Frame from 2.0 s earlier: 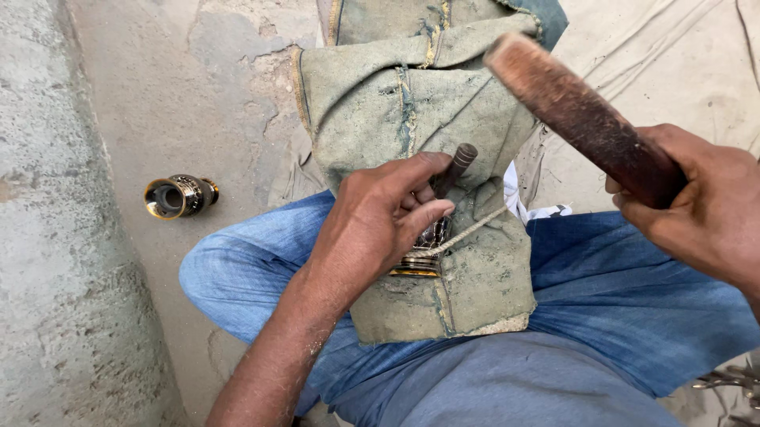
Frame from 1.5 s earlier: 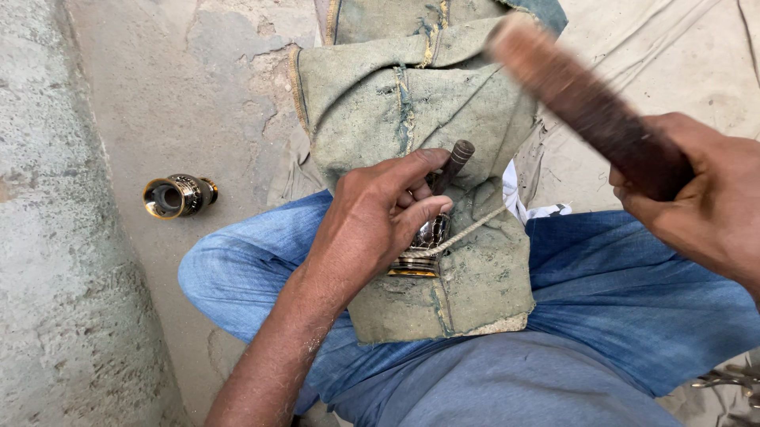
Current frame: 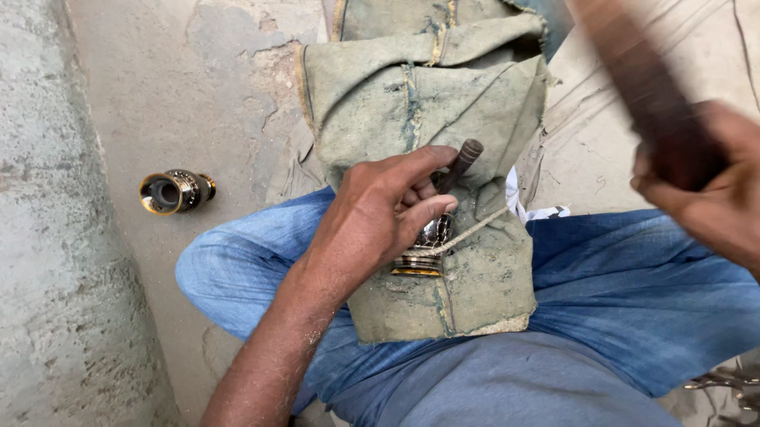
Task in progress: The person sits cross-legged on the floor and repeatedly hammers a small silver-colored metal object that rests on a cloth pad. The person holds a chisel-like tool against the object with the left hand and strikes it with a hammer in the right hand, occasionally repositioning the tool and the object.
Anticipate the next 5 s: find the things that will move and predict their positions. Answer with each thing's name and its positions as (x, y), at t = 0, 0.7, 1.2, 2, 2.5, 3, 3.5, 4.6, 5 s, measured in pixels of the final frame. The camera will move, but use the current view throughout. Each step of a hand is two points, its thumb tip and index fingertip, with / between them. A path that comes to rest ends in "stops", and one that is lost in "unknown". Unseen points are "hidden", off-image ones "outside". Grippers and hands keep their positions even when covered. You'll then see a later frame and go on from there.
wooden mallet stick: (647, 85) (585, 157) (668, 107) (601, 158) (690, 137) (692, 130) (596, 181) (508, 212) (590, 190)
dark metal chisel: (458, 167) (462, 172) (460, 165) (464, 177) (462, 184) (464, 186) (463, 190) (389, 213) (441, 149)
left hand: (451, 209)/(454, 156) (455, 210)/(459, 156) (456, 207)/(458, 161) (461, 208)/(466, 159) (454, 221)/(457, 170) (455, 221)/(461, 168) (457, 220)/(458, 167) (396, 235)/(395, 192) (451, 187)/(444, 152)
right hand: (635, 179)/(639, 135) (641, 205)/(633, 166) (633, 196)/(646, 158) (645, 209)/(647, 151) (622, 228)/(637, 169) (632, 230)/(635, 172) (634, 244)/(641, 196) (489, 271)/(481, 207) (558, 238)/(571, 187)

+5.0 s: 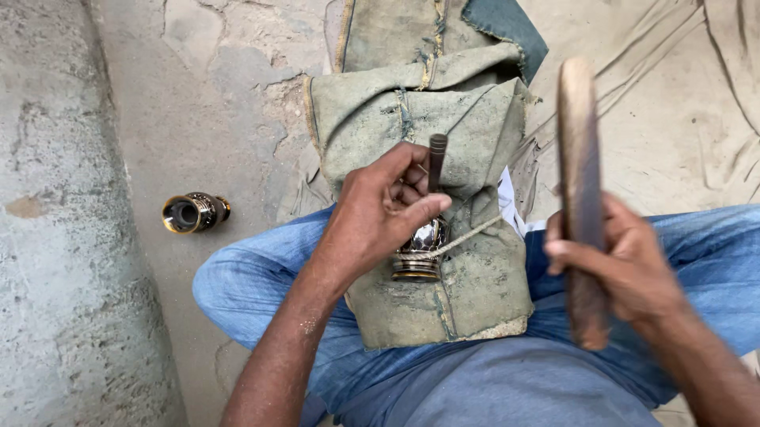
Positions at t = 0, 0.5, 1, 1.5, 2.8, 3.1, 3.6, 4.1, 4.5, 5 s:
wooden mallet stick: (582, 202) (578, 147) (575, 144) (578, 144) (501, 216) (516, 219) (537, 218) (671, 115) (677, 86) (606, 108)
dark metal chisel: (435, 167) (450, 173) (441, 174) (443, 176) (394, 236) (414, 273) (358, 223) (415, 175) (461, 169) (461, 168)
left hand: (445, 202)/(438, 170) (448, 207)/(449, 160) (441, 206)/(438, 154) (440, 208)/(443, 160) (441, 276)/(413, 201) (429, 272)/(422, 244) (377, 237)/(372, 214) (436, 207)/(430, 179) (462, 208)/(460, 157) (462, 209)/(459, 159)
right hand: (554, 249)/(564, 199) (613, 217)/(610, 143) (628, 191)/(598, 128) (624, 193)/(607, 133) (492, 268)/(494, 219) (491, 268)/(495, 226) (513, 264)/(513, 213) (618, 216)/(647, 139) (627, 196)/(635, 111) (647, 186)/(614, 111)

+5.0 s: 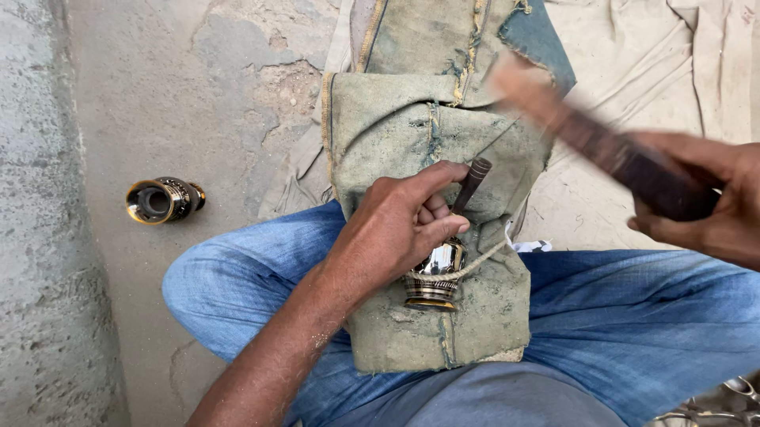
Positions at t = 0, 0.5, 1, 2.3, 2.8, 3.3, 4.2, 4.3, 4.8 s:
wooden mallet stick: (606, 145) (600, 160) (633, 124) (691, 132) (715, 186) (657, 98) (608, 118) (624, 95) (574, 167)
dark metal chisel: (469, 187) (465, 190) (467, 188) (464, 189) (443, 194) (453, 198) stops
left hand: (465, 229)/(468, 178) (460, 233)/(463, 180) (460, 231)/(464, 177) (460, 235)/(464, 181) (447, 235)/(441, 184) (454, 240)/(451, 191) stops
right hand: (632, 224)/(613, 148) (636, 223)/(624, 159) (633, 226)/(630, 175) (628, 242)/(641, 209) (650, 223)/(668, 175) (644, 196)/(633, 163) (649, 191)/(633, 148) (644, 186)/(636, 146) (655, 199)/(620, 155)

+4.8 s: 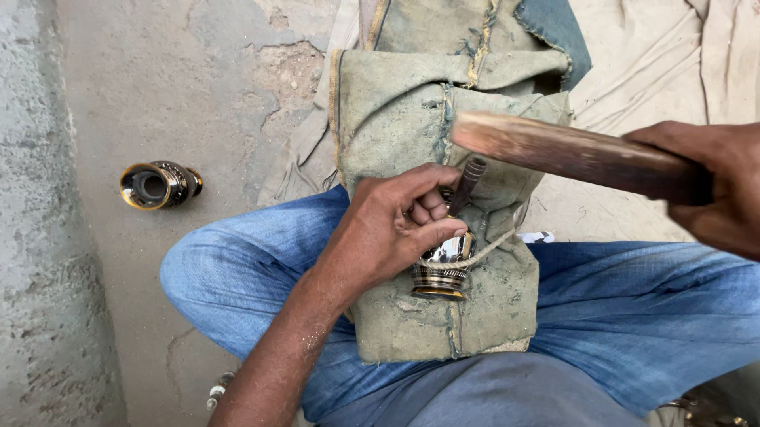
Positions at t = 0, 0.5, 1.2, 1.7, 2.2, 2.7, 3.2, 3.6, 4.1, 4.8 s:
wooden mallet stick: (582, 158) (585, 144) (658, 101) (592, 133) (578, 138) (600, 120) (594, 145) (667, 89) (683, 87) (628, 103)
right hand: (664, 191)/(630, 145) (657, 192)/(639, 145) (669, 188)/(665, 168) (658, 193)/(637, 142) (656, 187)/(633, 135) (636, 197)/(621, 153) (649, 188)/(642, 144) (645, 188)/(660, 153) (673, 197)/(642, 153) (667, 170)/(668, 129)

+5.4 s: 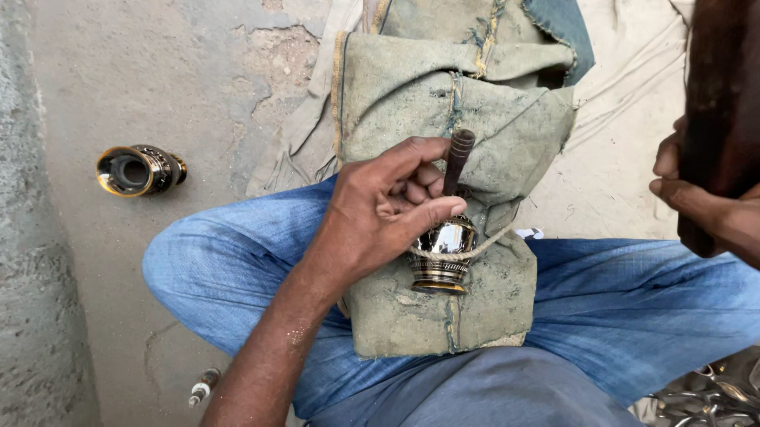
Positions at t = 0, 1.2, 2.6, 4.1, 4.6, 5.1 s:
wooden mallet stick: (724, 107) (622, 137) (642, 106) (519, 227) (482, 234) (462, 243)
dark metal chisel: (455, 164) (471, 171) (468, 167) (408, 274) (327, 239) (373, 197)
thin pale rope: (456, 256) (456, 256) (456, 256) (447, 257) (429, 260) (457, 269)
left hand: (460, 211)/(454, 156) (463, 215)/(468, 159) (462, 210)/(464, 152) (420, 266)/(418, 239) (354, 247)/(347, 230) (395, 223)/(389, 191)
right hand: (648, 192)/(655, 169) (662, 180)/(652, 137) (688, 158)/(681, 111) (487, 282)/(489, 232) (464, 286)/(465, 229) (452, 300)/(452, 251)

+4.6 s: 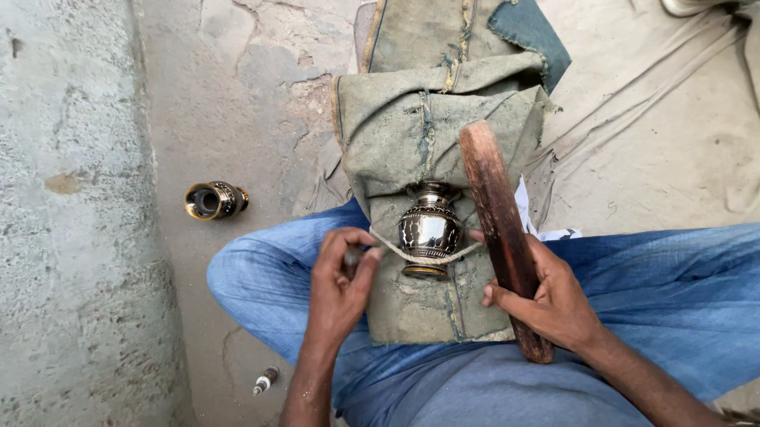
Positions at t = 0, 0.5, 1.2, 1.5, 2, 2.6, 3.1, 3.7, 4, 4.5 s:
wooden mallet stick: (503, 237) (486, 248) (623, 143) (537, 129) (561, 98) (588, 104) (557, 106) (554, 128) (589, 92) (604, 193)
dark metal chisel: (355, 251) (384, 208) (425, 191) (426, 185) (426, 187) (428, 185) (430, 182) (432, 178) (436, 179) (316, 227)
left hand: (380, 257)/(373, 243) (406, 230)/(399, 202) (436, 215)/(420, 174) (437, 214)/(421, 170) (438, 218)/(420, 177) (439, 216)/(421, 173) (439, 213)/(423, 172) (440, 210)/(425, 170) (443, 209)/(427, 168) (338, 250)/(319, 230)
right hand: (490, 290)/(486, 233) (481, 305)/(478, 256) (591, 238)/(598, 173) (592, 181)/(569, 119) (594, 171)/(566, 113) (603, 174)/(585, 103) (615, 165)/(592, 110) (618, 173)/(584, 109) (626, 167)/(614, 115) (574, 252)/(581, 213)

